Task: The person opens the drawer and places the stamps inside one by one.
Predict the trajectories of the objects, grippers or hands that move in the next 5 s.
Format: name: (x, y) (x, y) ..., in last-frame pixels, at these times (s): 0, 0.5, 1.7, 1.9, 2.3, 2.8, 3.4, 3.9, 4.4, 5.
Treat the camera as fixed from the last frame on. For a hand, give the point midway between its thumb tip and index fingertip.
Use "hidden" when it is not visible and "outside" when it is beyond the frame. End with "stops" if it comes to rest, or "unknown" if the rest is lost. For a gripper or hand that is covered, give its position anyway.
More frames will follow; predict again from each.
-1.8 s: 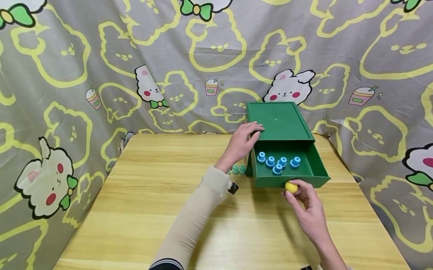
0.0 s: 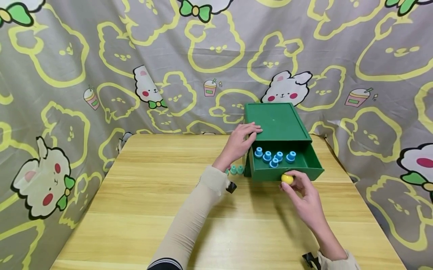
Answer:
green top drawer with yellow knob: (287, 172) (284, 163) (279, 147) stops
right hand: (286, 180) (283, 170) (277, 151) (277, 151) (278, 153) (279, 153) (287, 161) (278, 165) (275, 163) (276, 167)

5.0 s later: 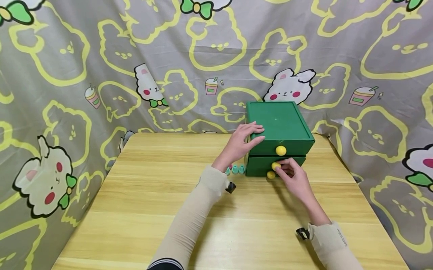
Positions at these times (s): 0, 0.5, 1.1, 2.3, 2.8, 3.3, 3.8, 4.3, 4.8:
green middle drawer with yellow knob: (276, 163) (277, 164) (278, 164) (278, 166) (279, 167) (280, 171) (281, 175) (282, 180) (283, 184)
right hand: (278, 167) (279, 168) (280, 169) (280, 170) (280, 172) (280, 175) (282, 181) (283, 186) (285, 191)

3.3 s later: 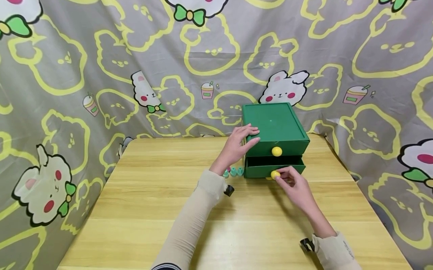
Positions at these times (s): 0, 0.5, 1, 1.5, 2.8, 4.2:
green middle drawer with yellow knob: (275, 171) (276, 175) (278, 181) (279, 185) stops
small pink stamp: hidden hidden hidden (217, 172) (217, 170) (232, 157)
left hand: (261, 135) (260, 135) (252, 136) (223, 152) (221, 171) (237, 157)
right hand: (277, 176) (278, 181) (280, 187) (281, 191) stops

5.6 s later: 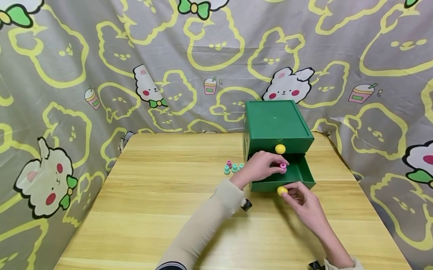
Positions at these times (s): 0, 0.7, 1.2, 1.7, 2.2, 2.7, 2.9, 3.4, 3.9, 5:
small pink stamp: (229, 164) (229, 164) (229, 164) (229, 164) (229, 164) (229, 164) (229, 164) (229, 164) (229, 163) (236, 156)
left hand: (289, 169) (289, 173) (287, 175) (290, 170) (273, 154) (238, 148) (233, 155) (233, 161) (233, 162) (238, 152)

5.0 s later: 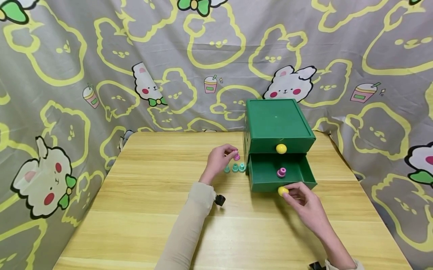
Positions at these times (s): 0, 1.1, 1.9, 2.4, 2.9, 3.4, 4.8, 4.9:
small pink stamp: (236, 156) (254, 160) (268, 167) (269, 171) (268, 172) (267, 173) (261, 178) (261, 178)
left hand: (238, 152) (259, 157) (273, 166) (274, 170) (275, 172) (275, 173) (273, 176) (273, 176)

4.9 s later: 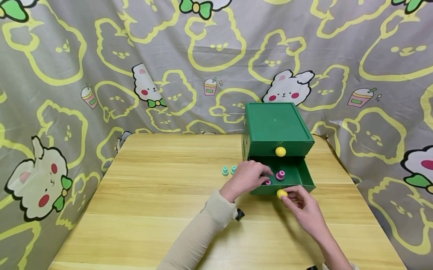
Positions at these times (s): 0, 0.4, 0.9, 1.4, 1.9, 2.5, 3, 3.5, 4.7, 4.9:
green middle drawer with yellow knob: (281, 189) (282, 188) (282, 188) (282, 188) (281, 186) (278, 176) (276, 167) (274, 163) stops
left hand: (272, 179) (273, 176) (262, 140) stops
right hand: (284, 195) (284, 195) (284, 195) (284, 195) (283, 193) (280, 181) (277, 170) (276, 166) (278, 173) (272, 176)

